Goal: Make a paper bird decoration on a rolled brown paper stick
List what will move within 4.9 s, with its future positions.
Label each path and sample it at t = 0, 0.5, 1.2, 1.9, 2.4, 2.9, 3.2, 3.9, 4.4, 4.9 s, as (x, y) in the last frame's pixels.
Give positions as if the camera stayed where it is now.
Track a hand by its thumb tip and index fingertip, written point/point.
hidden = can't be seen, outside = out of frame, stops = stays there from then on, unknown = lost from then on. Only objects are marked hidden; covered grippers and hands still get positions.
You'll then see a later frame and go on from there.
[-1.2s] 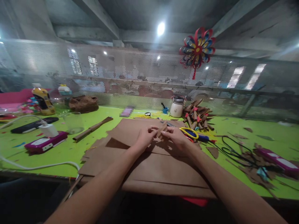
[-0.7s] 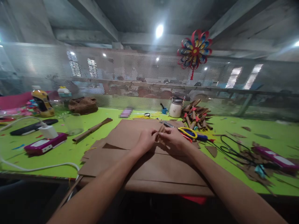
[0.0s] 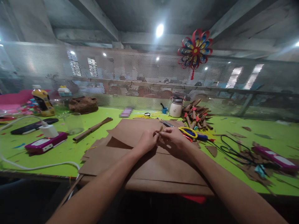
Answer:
small folded brown paper piece: (160, 130) (159, 131) (160, 130) (160, 130) (161, 130) (164, 127) (165, 130) (166, 124) (166, 124) (162, 129)
right hand: (159, 134)/(163, 137) (158, 136)/(162, 139) (158, 137)/(161, 139) (159, 136)/(161, 139) (159, 135)/(162, 136) (161, 131)/(165, 133) (175, 118)/(177, 120) (162, 129)/(163, 131) (162, 127)/(164, 132) (158, 135)/(157, 138)

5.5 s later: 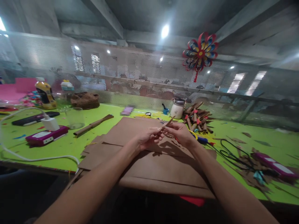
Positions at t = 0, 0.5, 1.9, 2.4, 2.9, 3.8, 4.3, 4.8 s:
small folded brown paper piece: (167, 124) (165, 122) (159, 134) (158, 134) hidden hidden hidden hidden
rolled brown paper stick with yellow string: (94, 124) (94, 124) hidden (93, 105) (142, 108) (150, 119) (152, 118) (156, 116)
right hand: (166, 129)/(162, 127) (168, 126)/(165, 126) (158, 141)/(160, 144) (158, 141)/(160, 144) unknown

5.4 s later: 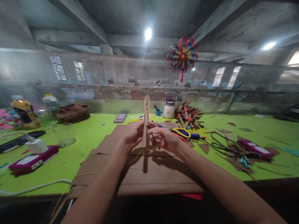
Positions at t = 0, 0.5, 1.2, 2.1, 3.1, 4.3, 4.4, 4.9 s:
rolled brown paper stick with yellow string: (145, 122) (142, 120) (135, 122) (138, 125) (143, 126) (141, 110) (140, 116) (143, 116)
yellow-handled scissors: (180, 133) (180, 133) (180, 133) (180, 133) (180, 133) (171, 129) (173, 129) (179, 136)
left hand: (146, 121)/(152, 122) (141, 119)/(146, 117) (134, 120)/(137, 121) (140, 124)/(141, 125) (145, 128)/(146, 129) (143, 116)/(141, 117) (143, 120)/(141, 121) (144, 123)/(142, 125)
right hand: (151, 134)/(152, 135) (141, 155)/(142, 154) (193, 216)/(180, 214) (180, 121)/(180, 124) (181, 122)/(179, 125) (174, 136)/(172, 128) (176, 136)/(174, 129) (185, 126)/(184, 126)

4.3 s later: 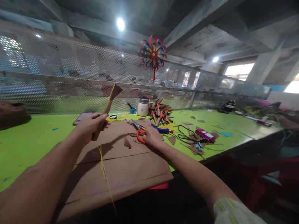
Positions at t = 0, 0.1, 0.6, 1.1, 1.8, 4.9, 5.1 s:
rolled brown paper stick with yellow string: (106, 111) (106, 117) (109, 118) (105, 119) (106, 124) (108, 119) (109, 121)
blue hot glue gun: (162, 130) (162, 130) (162, 130) (150, 131) (125, 114) hidden hidden
yellow-handled scissors: (143, 129) (145, 129) (150, 135) stops
left hand: (109, 117)/(107, 119) (109, 121)/(107, 123) (111, 125)/(110, 127) (106, 122)/(110, 126) (107, 124)/(110, 128) (111, 126)/(112, 129) (111, 126)/(111, 130)
right hand: (146, 136)/(144, 128) (148, 135)/(146, 128) (157, 125)/(156, 125) (159, 134)/(158, 132) (148, 115)/(144, 117) unknown

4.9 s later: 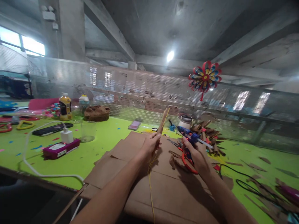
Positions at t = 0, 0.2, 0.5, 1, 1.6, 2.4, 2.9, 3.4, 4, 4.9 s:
rolled brown paper stick with yellow string: (160, 129) (160, 130) (160, 129) (163, 130) (162, 131) (162, 132) (159, 133) (156, 135) stops
blue hot glue gun: hidden hidden (181, 140) (180, 141) (179, 141) (178, 141) (183, 140) (193, 145) (200, 156) (200, 156)

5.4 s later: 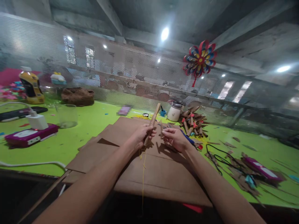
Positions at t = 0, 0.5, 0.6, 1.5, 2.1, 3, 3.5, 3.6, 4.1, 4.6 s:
rolled brown paper stick with yellow string: (152, 124) (149, 122) (149, 123) (147, 123) (151, 119) (152, 120) (155, 122) (154, 122) (159, 122) (159, 123)
left hand: (154, 127)/(152, 128) (151, 126)/(150, 126) (151, 126)/(150, 126) (149, 126)/(148, 127) (157, 128)/(153, 123) (158, 132)/(154, 127) (157, 134)/(155, 129) (158, 133)/(156, 129) (159, 130)/(159, 130) (160, 131)/(160, 131)
right hand: (163, 133)/(162, 133) (166, 137)/(169, 142) (166, 137)/(169, 141) (165, 131)/(162, 132) (164, 127)/(162, 121) (156, 128)/(156, 129) (156, 128)/(156, 131) (158, 127)/(158, 129) (162, 122)/(162, 125) (162, 123)/(161, 125)

